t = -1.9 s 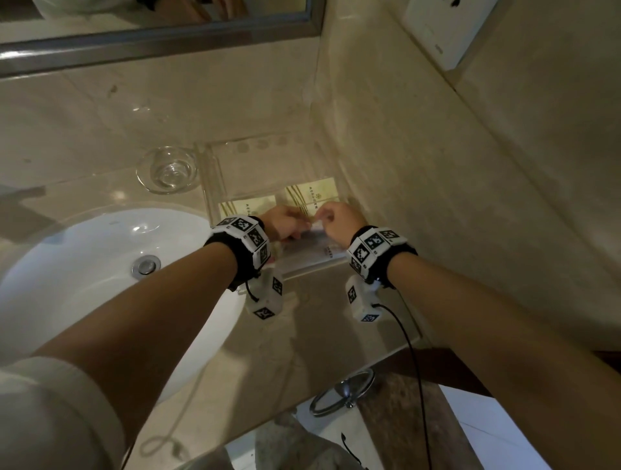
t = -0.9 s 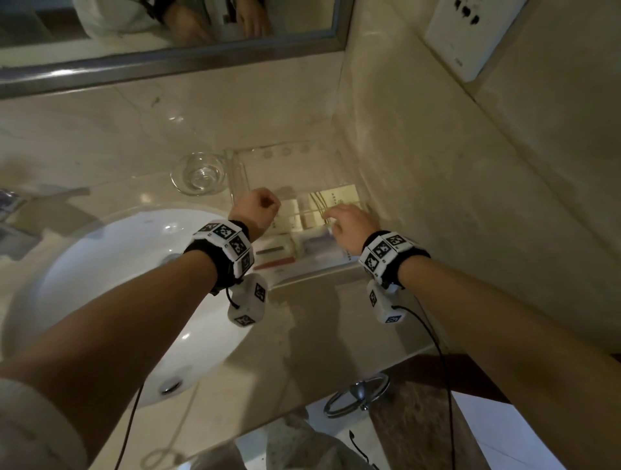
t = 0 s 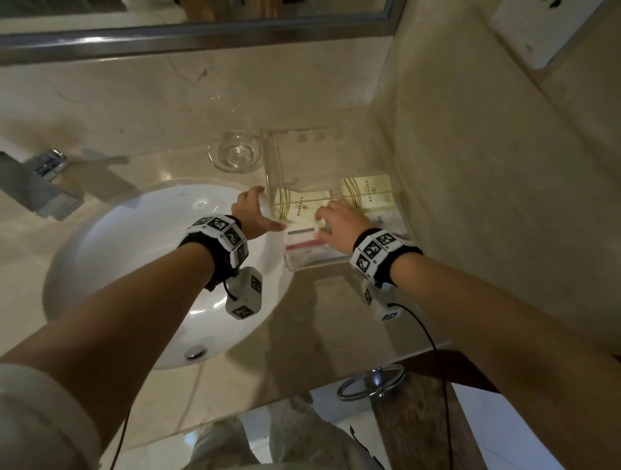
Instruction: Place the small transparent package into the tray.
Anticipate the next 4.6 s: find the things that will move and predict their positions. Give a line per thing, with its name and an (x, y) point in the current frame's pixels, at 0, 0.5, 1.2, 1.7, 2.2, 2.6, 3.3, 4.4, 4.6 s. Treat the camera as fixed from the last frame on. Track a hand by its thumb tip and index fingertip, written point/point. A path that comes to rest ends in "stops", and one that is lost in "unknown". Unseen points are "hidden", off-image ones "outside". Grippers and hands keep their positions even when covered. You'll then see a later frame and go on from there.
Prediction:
left hand: (286, 224)/(260, 189) (288, 214)/(265, 209) (284, 208)/(263, 207) (283, 235)/(259, 216) (291, 232)/(266, 215) (298, 227)/(265, 213) (332, 238)/(319, 232) (317, 262)/(330, 242) (319, 239)/(321, 228)
right hand: (316, 230)/(317, 216) (311, 225)/(306, 225) (327, 214)/(318, 208) (328, 221)/(321, 218) (324, 243)/(313, 231) (327, 239)/(320, 225) (374, 235)/(355, 219) (373, 247)/(364, 243) (375, 230)/(366, 223)

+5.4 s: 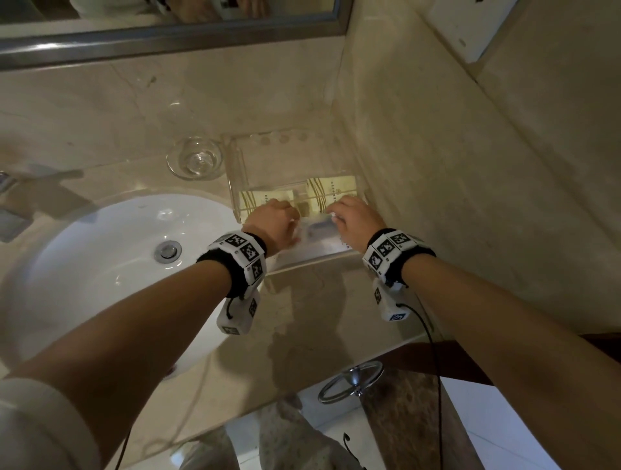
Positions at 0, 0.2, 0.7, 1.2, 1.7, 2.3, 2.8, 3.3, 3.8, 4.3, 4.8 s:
clear plastic tray: (305, 223) (305, 223) (305, 223) (305, 223) (305, 223) (305, 223) (305, 223) (305, 223) (305, 222) (299, 194) (296, 178)
yellow striped sachet: (332, 191) (332, 191) (332, 191) (332, 191) (332, 190) (331, 191) (331, 193) (328, 194) (317, 144) stops
left hand: (297, 228)/(296, 217) (255, 214)/(260, 216) (255, 213)/(259, 216) (260, 213)/(262, 214) (308, 218)/(313, 205) (309, 222)/(312, 214) (308, 218)/(314, 218) (287, 200)/(285, 191) (282, 280)/(284, 210) (263, 234)/(268, 192) (256, 218)/(271, 188)
right hand: (337, 214)/(327, 210) (314, 217)/(300, 212) (305, 213)/(296, 205) (312, 218)/(295, 204) (344, 212)/(327, 196) (348, 209)/(333, 194) (350, 217)/(332, 201) (326, 215)/(328, 192) (317, 272)/(307, 206) (310, 227)/(300, 187) (317, 206)/(295, 183)

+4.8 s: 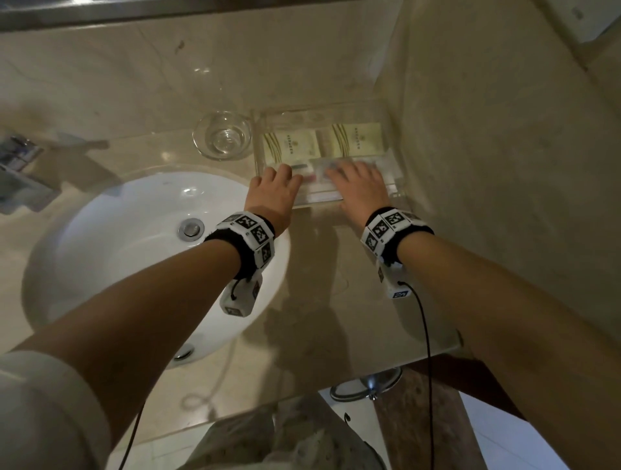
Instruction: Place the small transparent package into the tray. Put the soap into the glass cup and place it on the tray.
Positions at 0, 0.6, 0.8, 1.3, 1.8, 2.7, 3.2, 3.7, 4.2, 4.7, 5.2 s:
clear plastic tray: (328, 164) (326, 149) (324, 147) stops
small round white soap: hidden hidden hidden outside outside outside outside (186, 127) (225, 141) (222, 141) (273, 135)
shallow glass cup: (224, 135) (224, 135) (224, 135) (224, 135) (224, 135) (224, 135) (224, 135) (224, 135) (224, 135) (221, 137) (271, 124)
left hand: (282, 207)/(300, 175) (279, 195)/(296, 163) (296, 195)/(293, 164) (99, 191)/(98, 208) outside outside outside (182, 139)/(182, 116) (218, 149)/(216, 122) (216, 150)/(204, 142) (243, 135)/(253, 118)
right hand: (348, 198)/(327, 171) (338, 182)/(329, 163) (334, 186)/(327, 162) (215, 162)/(223, 137) (93, 161)/(106, 158) (102, 166)/(115, 165) (111, 156)/(124, 159) (244, 140)/(248, 144) (297, 153)/(298, 154) (293, 148)/(293, 150) (301, 129)/(298, 131)

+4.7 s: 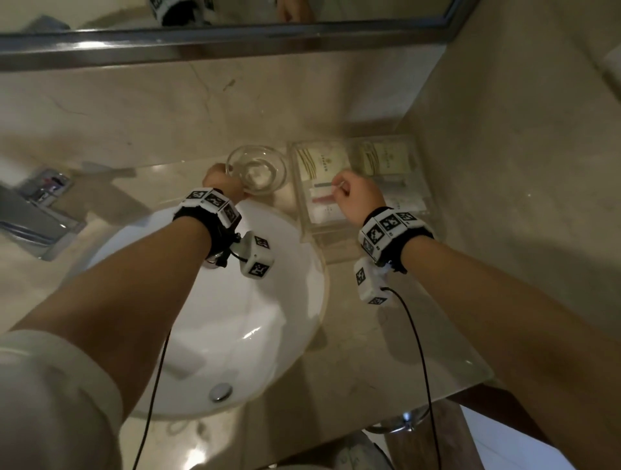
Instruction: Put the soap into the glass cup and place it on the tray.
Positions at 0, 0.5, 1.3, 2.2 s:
small round white soap: (258, 173) (320, 175) (386, 180) (386, 180)
shallow glass cup: (257, 170) (322, 166) (386, 171) (386, 171)
left hand: (253, 183)/(238, 174) (291, 174)/(298, 156) (294, 177)/(281, 166) (305, 184)/(284, 168)
right hand: (336, 185)/(333, 186) (347, 169)/(341, 169) (425, 195)/(436, 192) (417, 192)/(420, 203)

